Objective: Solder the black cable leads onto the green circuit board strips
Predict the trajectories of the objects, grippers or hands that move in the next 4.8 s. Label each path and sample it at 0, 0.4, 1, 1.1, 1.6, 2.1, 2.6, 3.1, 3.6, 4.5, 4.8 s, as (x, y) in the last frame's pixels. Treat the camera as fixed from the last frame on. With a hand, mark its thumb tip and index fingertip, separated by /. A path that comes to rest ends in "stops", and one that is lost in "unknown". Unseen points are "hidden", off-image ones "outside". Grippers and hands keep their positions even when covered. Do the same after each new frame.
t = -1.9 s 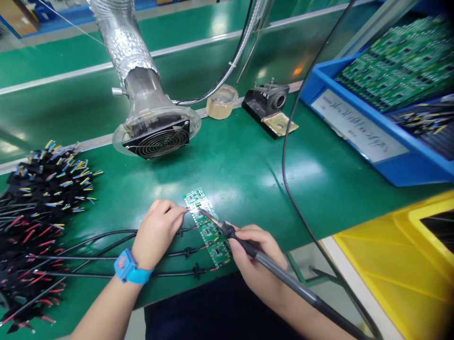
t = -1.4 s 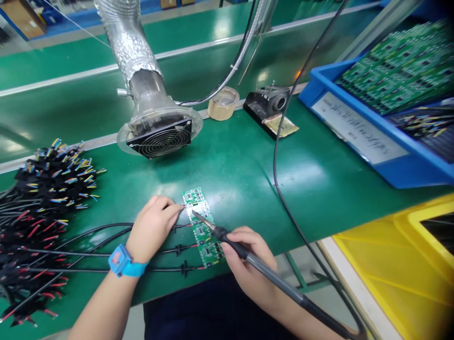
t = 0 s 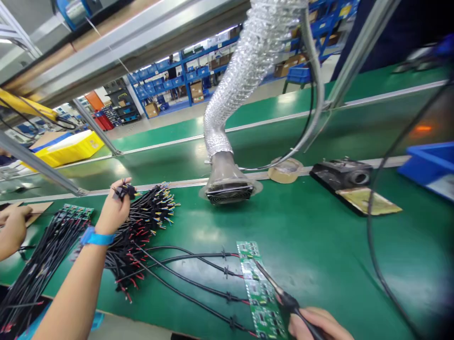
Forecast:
black cable with yellow and blue leads: (122, 193) (204, 231) (207, 233) (205, 233) (204, 272) (204, 274) (204, 273) (207, 273) (207, 272) (196, 271) (197, 272)
black cable with yellow and blue leads: (124, 191) (198, 227) (193, 231) (192, 231) (187, 231) stops
black cable with yellow and blue leads: (122, 195) (191, 226) (194, 224) (198, 223) stops
black cable with yellow and blue leads: (126, 192) (200, 223) (204, 224) (211, 223) stops
left hand: (131, 192)/(134, 182) (233, 248)/(235, 224) (246, 230)/(246, 230) (243, 233)/(246, 231) (275, 310)/(278, 321) (273, 314)/(277, 321) (276, 316)/(278, 320) (277, 313)/(279, 319) (280, 311)/(281, 321) (263, 318)/(264, 325) (264, 317)/(265, 324)

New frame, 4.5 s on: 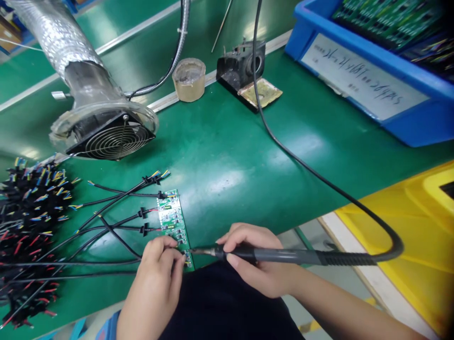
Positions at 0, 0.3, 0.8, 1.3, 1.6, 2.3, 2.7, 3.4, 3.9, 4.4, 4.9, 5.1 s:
soldering iron: (278, 256) (278, 260) (285, 248) (285, 246) (288, 248) (286, 254) (280, 261) (277, 264) (279, 262) (282, 263) (278, 262) (276, 264)
black cable with yellow and blue leads: (103, 263) (104, 264) (100, 261) (90, 260) stops
black cable with yellow and blue leads: (99, 212) (99, 212) (99, 212) (99, 212) (100, 214) (102, 228) (101, 233) stops
black cable with yellow and blue leads: (119, 195) (119, 195) (119, 195) (118, 199) (117, 198) (113, 223) stops
left hand: (180, 257)/(184, 259) (182, 255)/(184, 258) (180, 254)/(184, 260) (153, 207)/(156, 198) (169, 197)/(171, 193) (175, 233)/(179, 232) (176, 239)/(182, 241) stops
right hand: (231, 253)/(229, 255) (231, 256)/(227, 258) (238, 237)/(238, 235) (241, 230)/(241, 228) (241, 228)/(242, 226) (234, 244)/(234, 243) (229, 250)/(227, 255) (225, 251)/(222, 256) (228, 248)/(225, 251) (230, 249)/(228, 252) (226, 248)/(224, 250) (224, 249)/(221, 250)

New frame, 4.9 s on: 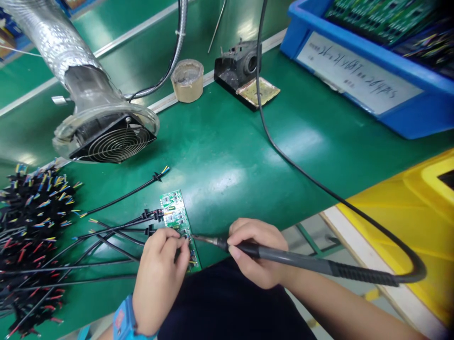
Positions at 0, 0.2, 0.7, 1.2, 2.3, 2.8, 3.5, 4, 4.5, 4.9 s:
soldering iron: (287, 258) (284, 259) (282, 259) (288, 253) (282, 240) (284, 243) (287, 243) (275, 243) stops
left hand: (184, 243)/(186, 245) (184, 243)/(185, 243) (184, 238)/(185, 239) (182, 238)/(185, 237) (182, 233)/(186, 238) (165, 223)/(162, 214) (154, 204)/(152, 206) (179, 219)/(178, 225) (180, 218)/(179, 221) (181, 218)/(179, 220)
right hand: (234, 246)/(232, 248) (232, 247)/(229, 249) (232, 246)/(228, 247) (234, 241)/(232, 241) (233, 227)/(233, 226) (235, 225)/(235, 224) (234, 227)/(235, 226) (226, 228)/(224, 231) stops

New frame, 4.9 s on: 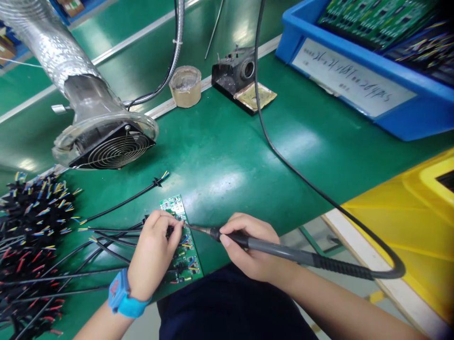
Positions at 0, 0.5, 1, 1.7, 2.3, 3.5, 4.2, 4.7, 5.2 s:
soldering iron: (275, 249) (278, 246) (272, 246) (280, 242) (267, 239) (273, 212) (265, 216) (255, 214) (259, 213)
black cable with yellow and blue leads: (124, 230) (124, 231) (123, 233) (123, 235) (121, 236) (108, 239) stops
black cable with yellow and blue leads: (125, 201) (125, 201) (125, 201) (125, 201) (125, 201) (120, 204) (120, 221) (120, 225) (123, 228)
left hand: (181, 224)/(180, 226) (182, 224)/(181, 226) (181, 221)/(181, 224) (181, 221)/(180, 226) (179, 219)/(180, 223) (166, 186)/(161, 184) (170, 206)/(171, 203) (175, 204)/(176, 209) (174, 205)/(175, 212)
right hand: (226, 234)/(224, 236) (228, 231)/(227, 232) (223, 230)/(221, 231) (229, 228)/(229, 227) (221, 225)/(218, 225) (230, 199)/(231, 198) (221, 209)/(222, 211) (215, 208)/(214, 210) (218, 207)/(216, 208)

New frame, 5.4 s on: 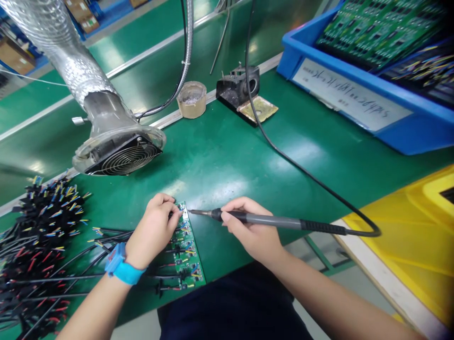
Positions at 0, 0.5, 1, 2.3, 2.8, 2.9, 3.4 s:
soldering iron: (264, 220) (261, 219) (256, 221) (255, 219) (251, 220) (251, 220) (342, 205)
left hand: (179, 210)/(180, 218) (180, 209)/(180, 212) (181, 209)/(180, 214) (180, 208)/(179, 214) (181, 205)/(175, 216) (181, 205)/(174, 216) (182, 206)/(169, 218)
right hand: (223, 212)/(223, 214) (221, 212)/(220, 213) (219, 214)/(216, 213) (217, 212)/(216, 209) (215, 214)/(213, 210) (215, 214)/(213, 210) (273, 186)/(271, 181)

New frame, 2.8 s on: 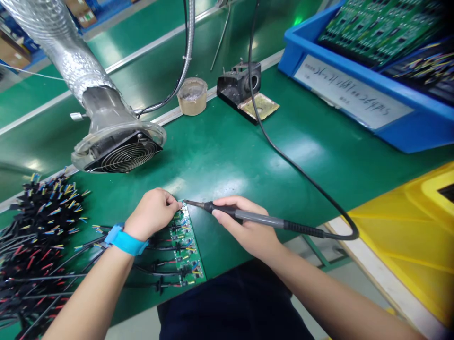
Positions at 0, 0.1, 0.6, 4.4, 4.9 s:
soldering iron: (252, 217) (252, 217) (345, 201) hidden hidden
stack of green circuit boards: hidden hidden hidden (387, 169) (303, 206)
right hand: (216, 211)/(213, 207) (216, 211)/(213, 207) (275, 183)/(273, 178) outside/(386, 147) (330, 214)/(293, 199)

